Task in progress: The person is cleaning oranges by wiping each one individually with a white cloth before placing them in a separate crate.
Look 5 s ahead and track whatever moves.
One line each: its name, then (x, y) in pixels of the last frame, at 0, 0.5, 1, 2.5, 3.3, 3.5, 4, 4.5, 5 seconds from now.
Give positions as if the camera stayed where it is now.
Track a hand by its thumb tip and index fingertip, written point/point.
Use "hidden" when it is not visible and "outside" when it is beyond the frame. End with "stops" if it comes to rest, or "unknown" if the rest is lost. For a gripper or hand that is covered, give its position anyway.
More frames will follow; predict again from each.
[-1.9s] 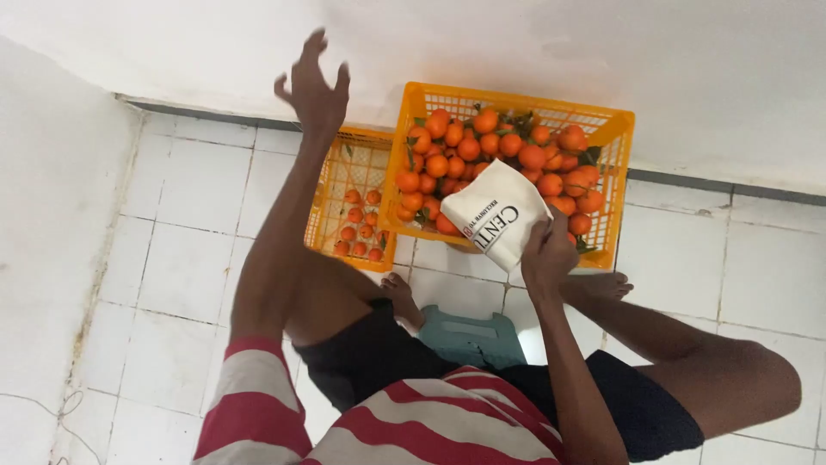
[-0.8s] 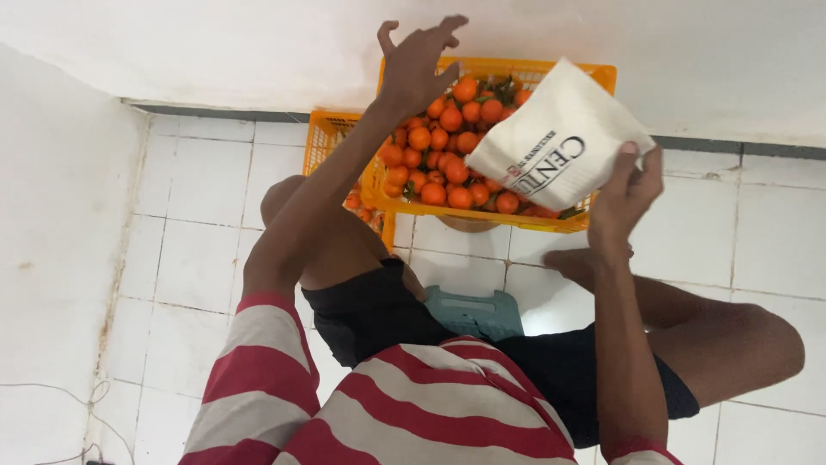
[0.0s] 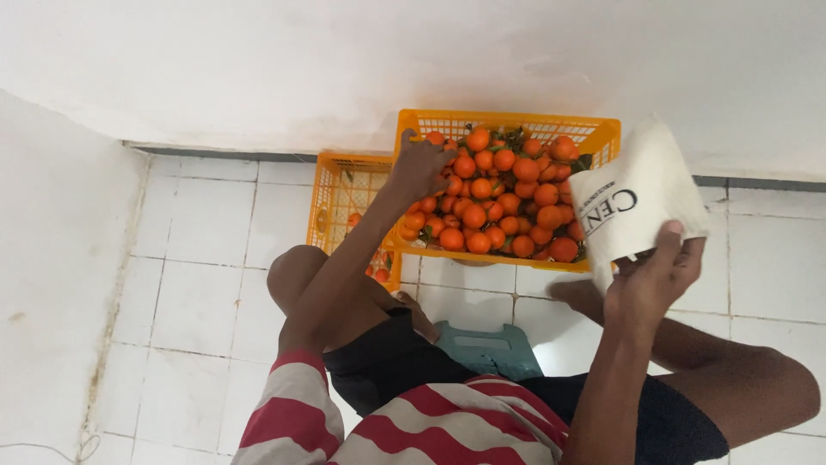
white cloth with black lettering: (638, 196) (604, 195) (609, 196) (549, 180) (535, 177) (551, 181) (534, 172) (528, 191) (533, 179)
small orange: hidden hidden hidden (525, 194) (530, 202) (526, 201) (517, 193) (515, 179) (514, 191)
left hand: (450, 183)/(454, 154) (455, 188)/(457, 161) (466, 176)/(468, 148) (517, 216)/(526, 173) (528, 219)/(530, 184) (527, 217)/(531, 182) (519, 212)/(519, 176) (516, 197)/(520, 155) (518, 211)/(517, 167)
right hand: (675, 220)/(679, 205) (640, 213)/(646, 198) (652, 214)/(653, 199) (544, 214)/(547, 183) (527, 210)/(532, 195) (537, 212)/(543, 190) (539, 214)/(537, 187) (524, 217)/(531, 191) (530, 224)/(529, 198)

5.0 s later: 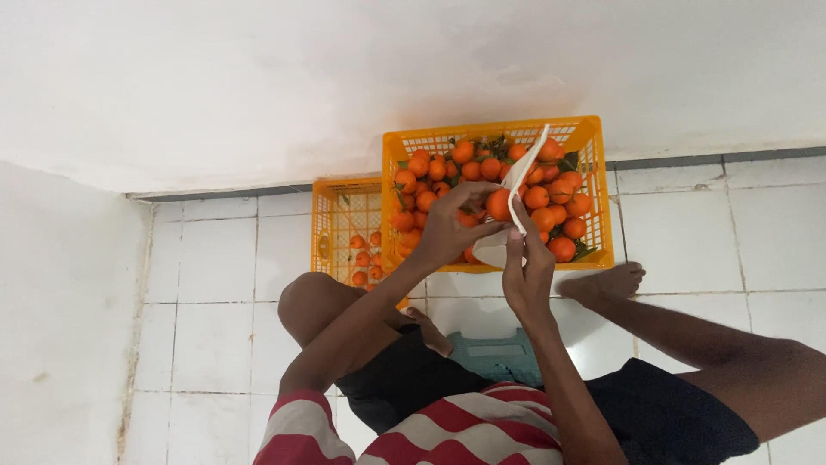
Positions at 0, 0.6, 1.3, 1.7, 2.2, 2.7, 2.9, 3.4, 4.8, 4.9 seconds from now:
white cloth with black lettering: (516, 190) (512, 182) (522, 181) (514, 190) (515, 189) (527, 189) (518, 182) (495, 181) (494, 196) (492, 193)
small orange: (499, 204) (509, 210) (505, 203) (496, 198) (500, 196) (510, 202) (517, 213) (496, 209) (483, 214) (477, 208)
left hand: (505, 223)/(499, 180) (517, 230)/(513, 187) (510, 225)/(505, 180) (503, 217)/(492, 176) (503, 214)/(498, 173) (517, 221)/(515, 180) (520, 232)/(519, 191) (506, 228)/(499, 184) (501, 221)/(489, 192) (492, 220)/(481, 205)
right hand: (519, 234)/(516, 208) (532, 219)/(526, 199) (525, 230)/(528, 200) (518, 232)/(514, 198) (520, 228)/(515, 199) (532, 233)/(533, 199) (541, 211)/(533, 183) (521, 210)/(517, 187) (499, 237)/(494, 200) (491, 243)/(487, 207)

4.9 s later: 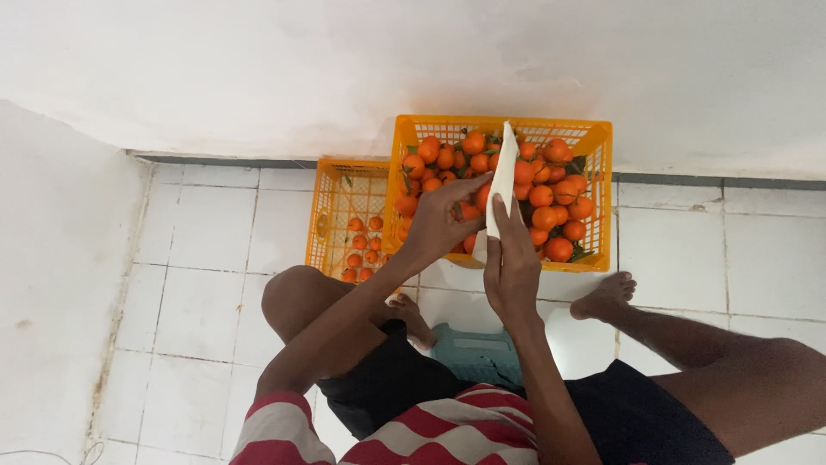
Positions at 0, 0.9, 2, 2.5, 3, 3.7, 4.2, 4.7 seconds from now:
white cloth with black lettering: (502, 185) (508, 211) (506, 189) (502, 187) (501, 187) (515, 182) (506, 203) (495, 193)
small orange: (485, 198) (496, 195) (506, 220) (495, 211) (493, 201) (496, 199) (493, 188) (494, 198)
left hand: (499, 210)/(489, 195) (498, 218)/(490, 174) (509, 236)/(512, 198) (500, 230)/(498, 193) (498, 218)/(495, 182) (505, 219)/(503, 177) (499, 207)/(491, 169) (492, 216)/(489, 180)
right hand: (495, 233)/(495, 197) (521, 218)/(522, 191) (515, 222)/(510, 191) (506, 222)/(501, 191) (505, 220)/(501, 189) (499, 213)/(504, 182) (505, 216)/(513, 189) (485, 227)/(488, 192)

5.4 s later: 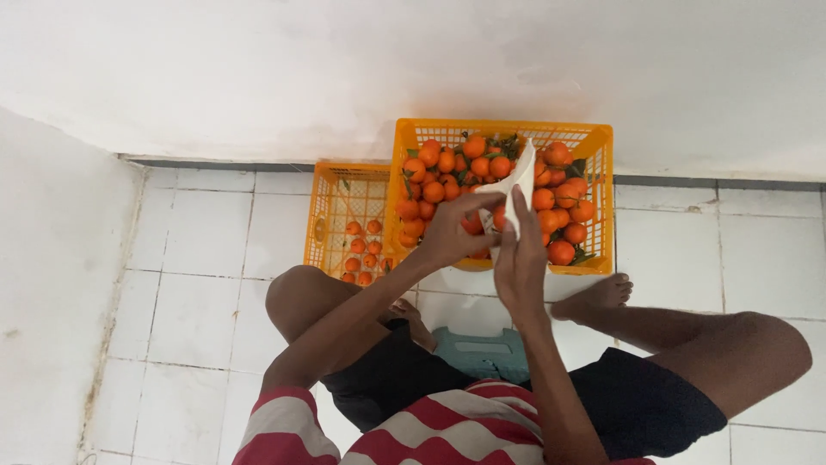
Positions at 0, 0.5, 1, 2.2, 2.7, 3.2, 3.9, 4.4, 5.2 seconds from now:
white cloth with black lettering: (518, 189) (513, 198) (510, 194) (517, 198) (512, 192) (506, 200) (508, 194) stops
small orange: (501, 217) hidden hidden (516, 227) (507, 225) (504, 223) (499, 213) (499, 207) hidden
left hand: (506, 239)/(504, 197) (499, 233)/(502, 199) (499, 224)/(499, 188) (519, 250)/(523, 206) (516, 242)/(517, 209) (508, 245)/(509, 204) (500, 231)/(502, 193) (502, 227)/(501, 187) (507, 240)/(509, 203)
right hand: (512, 224)/(515, 189) (497, 233)/(500, 195) (499, 233)/(505, 194) (538, 217)/(528, 190) (516, 222)/(516, 192) (514, 222)/(512, 194) (511, 222)/(510, 192) (514, 220)/(518, 190) (505, 221)/(507, 186)

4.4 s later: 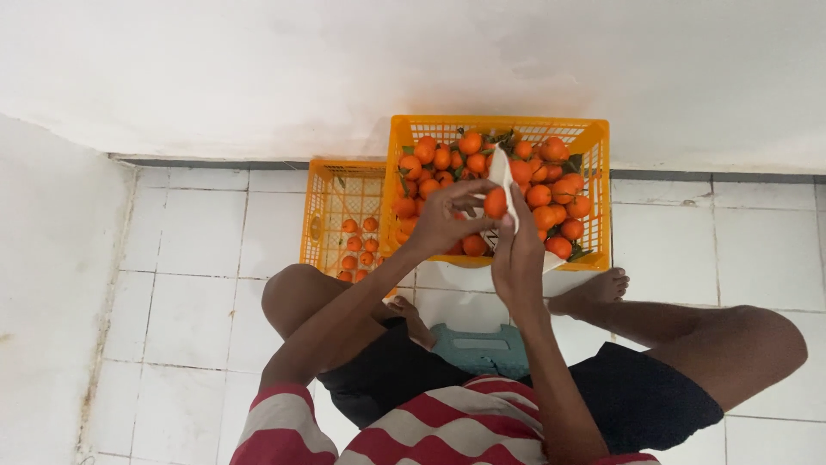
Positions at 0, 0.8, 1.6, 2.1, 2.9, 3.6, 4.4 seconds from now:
white cloth with black lettering: (507, 191) (503, 188) (505, 188) (511, 199) (507, 191) (503, 218) (514, 197)
small orange: (496, 203) hidden (490, 193) (494, 196) (502, 210) (505, 205) (513, 210)
left hand: (498, 223)/(497, 182) (503, 236)/(505, 198) (489, 214)/(487, 180) (498, 213)/(492, 175) (507, 231)/(502, 194) (504, 227)/(500, 188) (511, 228)/(512, 195)
right hand: (510, 216)/(514, 186) (501, 217)/(503, 181) (492, 228)/(502, 186) (511, 216)/(517, 184) (521, 199)/(525, 182) (532, 205)/(511, 194) (531, 211)/(524, 199)

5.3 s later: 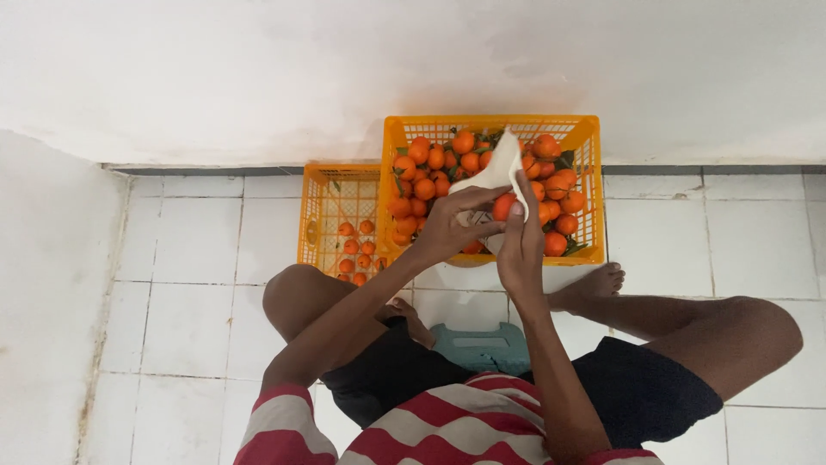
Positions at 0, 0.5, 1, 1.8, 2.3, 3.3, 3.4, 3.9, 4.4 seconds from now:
small orange: (505, 207) (501, 206) (503, 214) (488, 192) (490, 194) (495, 199) (496, 208) (497, 208) hidden
left hand: (507, 223)/(508, 188) (503, 228)/(505, 186) (506, 231)/(510, 195) (493, 208)/(489, 172) (489, 206)/(493, 172) (500, 218)/(496, 180) (506, 225)/(504, 188) (507, 223)/(505, 188) (496, 220)/(498, 186)
right hand: (520, 207)/(523, 172) (524, 204)/(515, 182) (523, 202)/(520, 180) (490, 223)/(502, 187) (486, 228)/(494, 188) (505, 223)/(517, 191) (508, 217)/(518, 184) (513, 215)/(519, 181) (491, 218)/(496, 181)

